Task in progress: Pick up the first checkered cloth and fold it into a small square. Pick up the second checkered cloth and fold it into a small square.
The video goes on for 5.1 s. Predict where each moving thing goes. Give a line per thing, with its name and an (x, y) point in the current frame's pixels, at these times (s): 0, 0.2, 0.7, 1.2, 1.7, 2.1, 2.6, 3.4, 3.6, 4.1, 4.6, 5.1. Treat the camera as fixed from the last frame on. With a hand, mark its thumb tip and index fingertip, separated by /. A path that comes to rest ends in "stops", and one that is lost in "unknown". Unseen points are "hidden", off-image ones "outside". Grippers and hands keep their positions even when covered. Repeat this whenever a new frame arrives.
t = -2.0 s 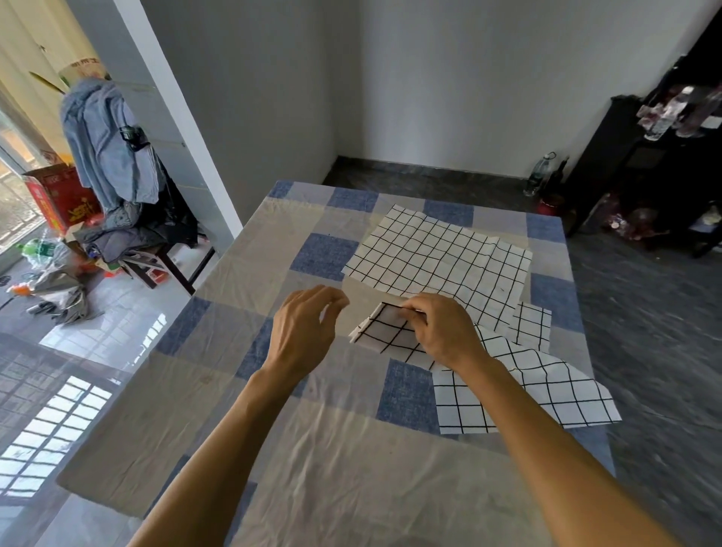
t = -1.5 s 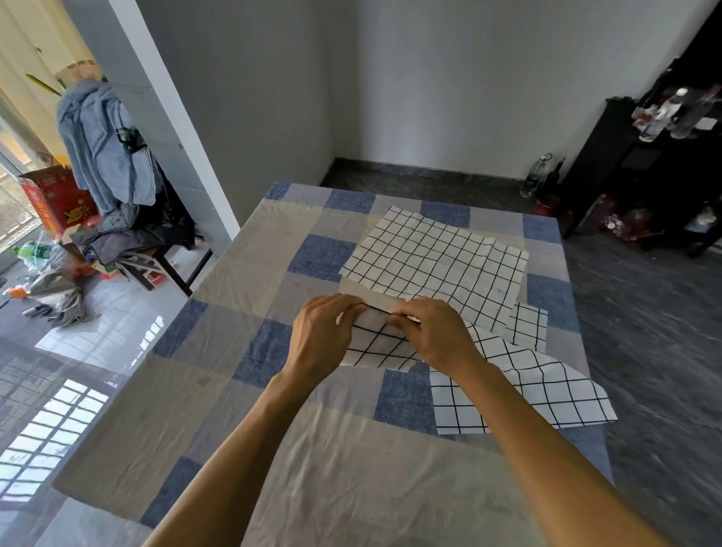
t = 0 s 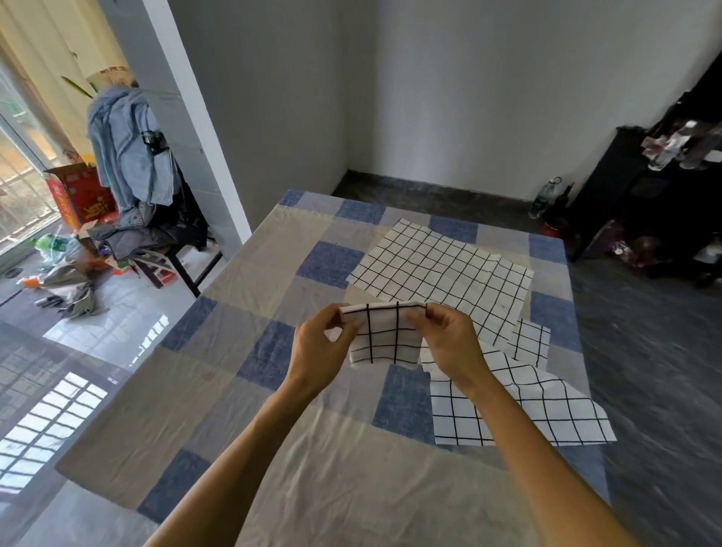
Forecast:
white checkered cloth: (384, 333) (385, 336) (368, 382) (342, 375) (290, 353) (288, 340) (294, 327) stops
white checkered cloth: (528, 397) (528, 397) (528, 397) (528, 397) (528, 397) (528, 397) (528, 397) (528, 397) (528, 397) (528, 397) (528, 397) (479, 387)
left hand: (359, 318)/(359, 314) (357, 335)/(358, 336) (330, 380)/(335, 380) (307, 371)/(307, 377) (268, 335)/(269, 334) (269, 327)/(270, 330) (275, 314)/(273, 313) (298, 310)/(303, 296) (314, 311)/(315, 288) (421, 374)/(428, 353) (466, 433)/(460, 412) (436, 415)/(440, 421)
right hand: (406, 309)/(401, 316) (417, 308)/(408, 314) (399, 359)/(403, 376) (377, 364)/(374, 374) (314, 345)/(319, 358) (309, 330)/(310, 344) (316, 318)/(321, 326) (305, 309)/(324, 299) (334, 305)/(352, 296) (454, 365)/(465, 357) (510, 414)/(514, 400) (506, 425)/(510, 411)

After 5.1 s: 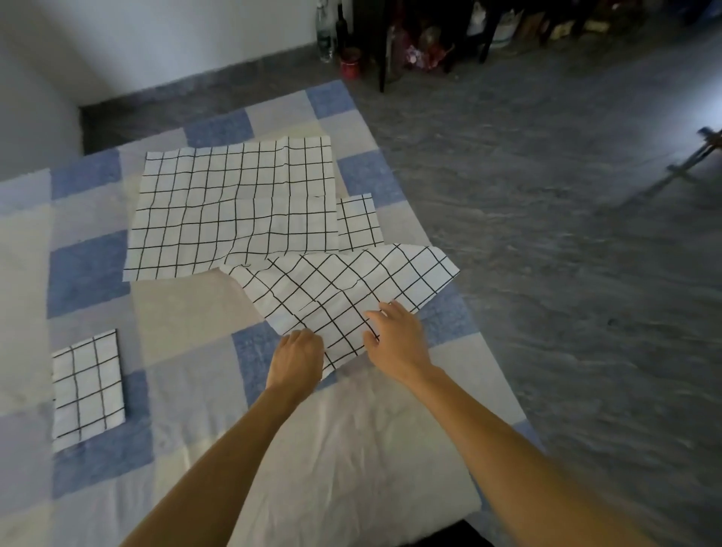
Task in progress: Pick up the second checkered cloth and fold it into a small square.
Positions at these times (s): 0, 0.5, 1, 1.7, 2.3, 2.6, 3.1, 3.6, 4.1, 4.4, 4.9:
white checkered cloth: (338, 295) (330, 292) (285, 290) (227, 315) (131, 432) outside outside (108, 450) (218, 391) (217, 367) (216, 413)
left hand: (307, 361)/(312, 365) (287, 341)/(286, 337) (227, 316)/(198, 276) outside unknown
right hand: (367, 328)/(367, 309) (333, 338)/(326, 324) (219, 280)/(225, 275) (223, 267)/(242, 270) (222, 184)/(312, 253) unknown

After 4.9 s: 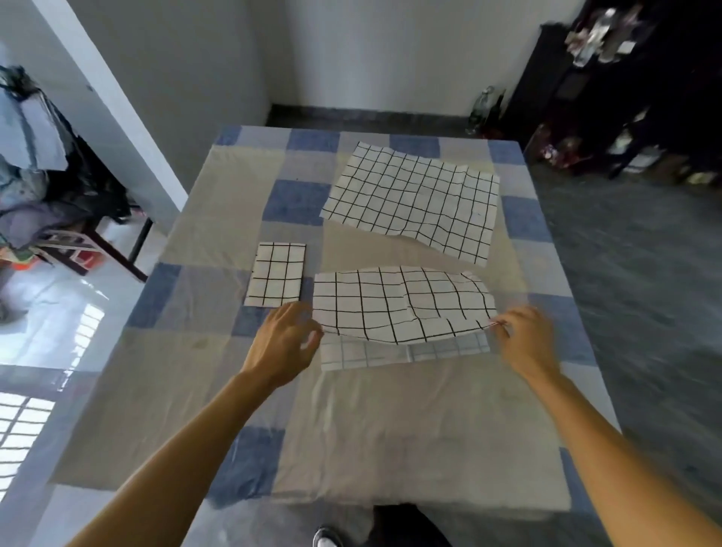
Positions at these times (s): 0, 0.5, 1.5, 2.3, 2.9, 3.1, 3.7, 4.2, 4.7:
white checkered cloth: (402, 312) (398, 318) (386, 317) (387, 317) (391, 321) (392, 321) (395, 317) (395, 314) (403, 318)
left hand: (320, 337)/(318, 333) (338, 309)/(335, 296) (327, 258)/(323, 269) (334, 262)/(331, 256) (389, 273)/(388, 265) (398, 272)/(398, 272) (402, 281)/(400, 261) (393, 270)/(391, 255) (392, 270)/(391, 266)
right hand: (495, 328)/(494, 326) (483, 320)/(476, 310) (360, 286)/(360, 262) (390, 290)/(397, 265) (451, 283)/(464, 269) (454, 282)/(473, 268) (463, 262)/(476, 254) (455, 252)/(468, 243) (461, 251)/(460, 249)

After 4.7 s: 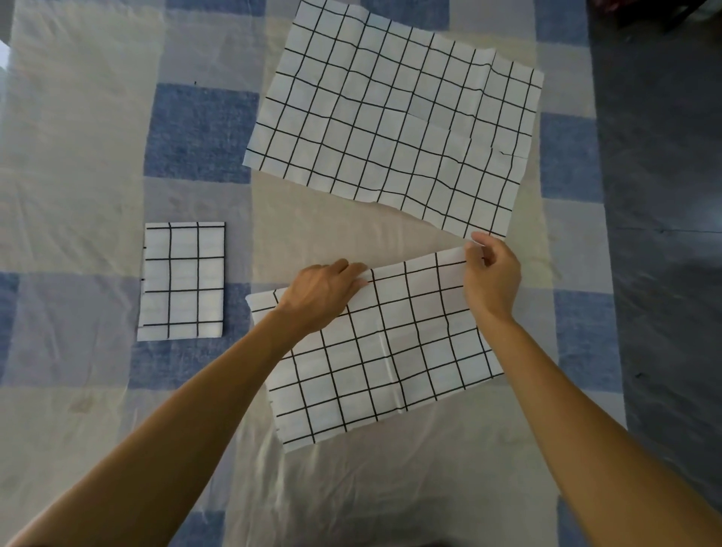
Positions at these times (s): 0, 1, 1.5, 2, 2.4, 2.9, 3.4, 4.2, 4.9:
white checkered cloth: (380, 342) (385, 329) (388, 314) stops
left hand: (364, 278)/(363, 262) (315, 268)/(324, 265) (283, 261)/(279, 239) (337, 387)/(336, 343) (350, 287)/(334, 251) (335, 270)/(319, 234) (381, 282)/(366, 239) (360, 277)/(351, 240) (348, 265)/(336, 231)
right hand: (473, 243)/(471, 233) (368, 260)/(368, 250) (353, 261)/(358, 234) (355, 351)/(364, 311) (354, 286)/(363, 248) (383, 270)/(397, 233) (366, 263)/(368, 236) (354, 267)/(360, 239) (431, 257)/(435, 232)

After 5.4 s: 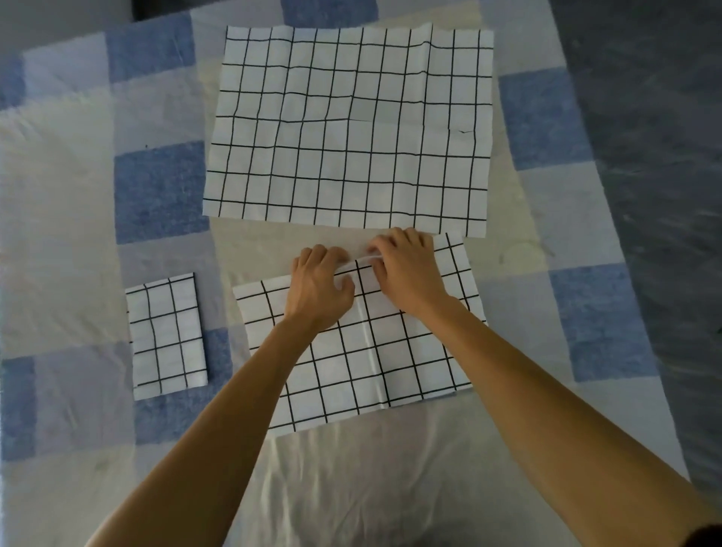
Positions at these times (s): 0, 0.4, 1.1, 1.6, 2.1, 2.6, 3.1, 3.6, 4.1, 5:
white checkered cloth: (367, 334) (365, 339) (336, 427) outside outside outside outside hidden hidden hidden
left hand: (346, 278)/(342, 260) (343, 282)/(343, 273) (315, 337)/(326, 354) outside outside outside outside outside unknown
right hand: (374, 261)/(373, 246) (364, 273)/(368, 267) (355, 318)/(358, 274) outside/(252, 527) outside outside unknown

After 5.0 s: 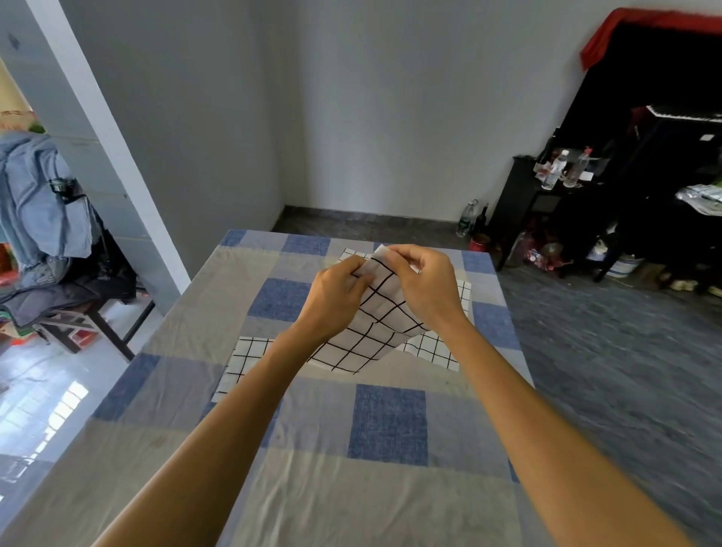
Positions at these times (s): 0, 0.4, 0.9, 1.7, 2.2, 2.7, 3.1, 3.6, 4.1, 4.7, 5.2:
white checkered cloth: (370, 316) (373, 309) (356, 315) (365, 315) (394, 337) (408, 352) (406, 364) (391, 339) (387, 329) (436, 348) (413, 354)
left hand: (372, 272)/(372, 277) (376, 252)/(378, 249) (339, 252)/(342, 248) (320, 257)/(326, 256) (370, 270)/(367, 250) (408, 289)/(408, 279) (390, 282)/(390, 287) (364, 274)/(370, 285) (334, 261)/(337, 272) (431, 313)/(425, 283) (397, 335)/(401, 336)
right hand: (387, 249)/(380, 248) (385, 250)/(378, 252) (419, 285)/(417, 294) (425, 283)/(421, 288) (418, 279)/(413, 284) (404, 287)/(394, 293) (391, 288)/(384, 295) (409, 308)/(424, 334) (440, 325)/(447, 346) (435, 315)/(439, 322) (431, 327)/(431, 331)

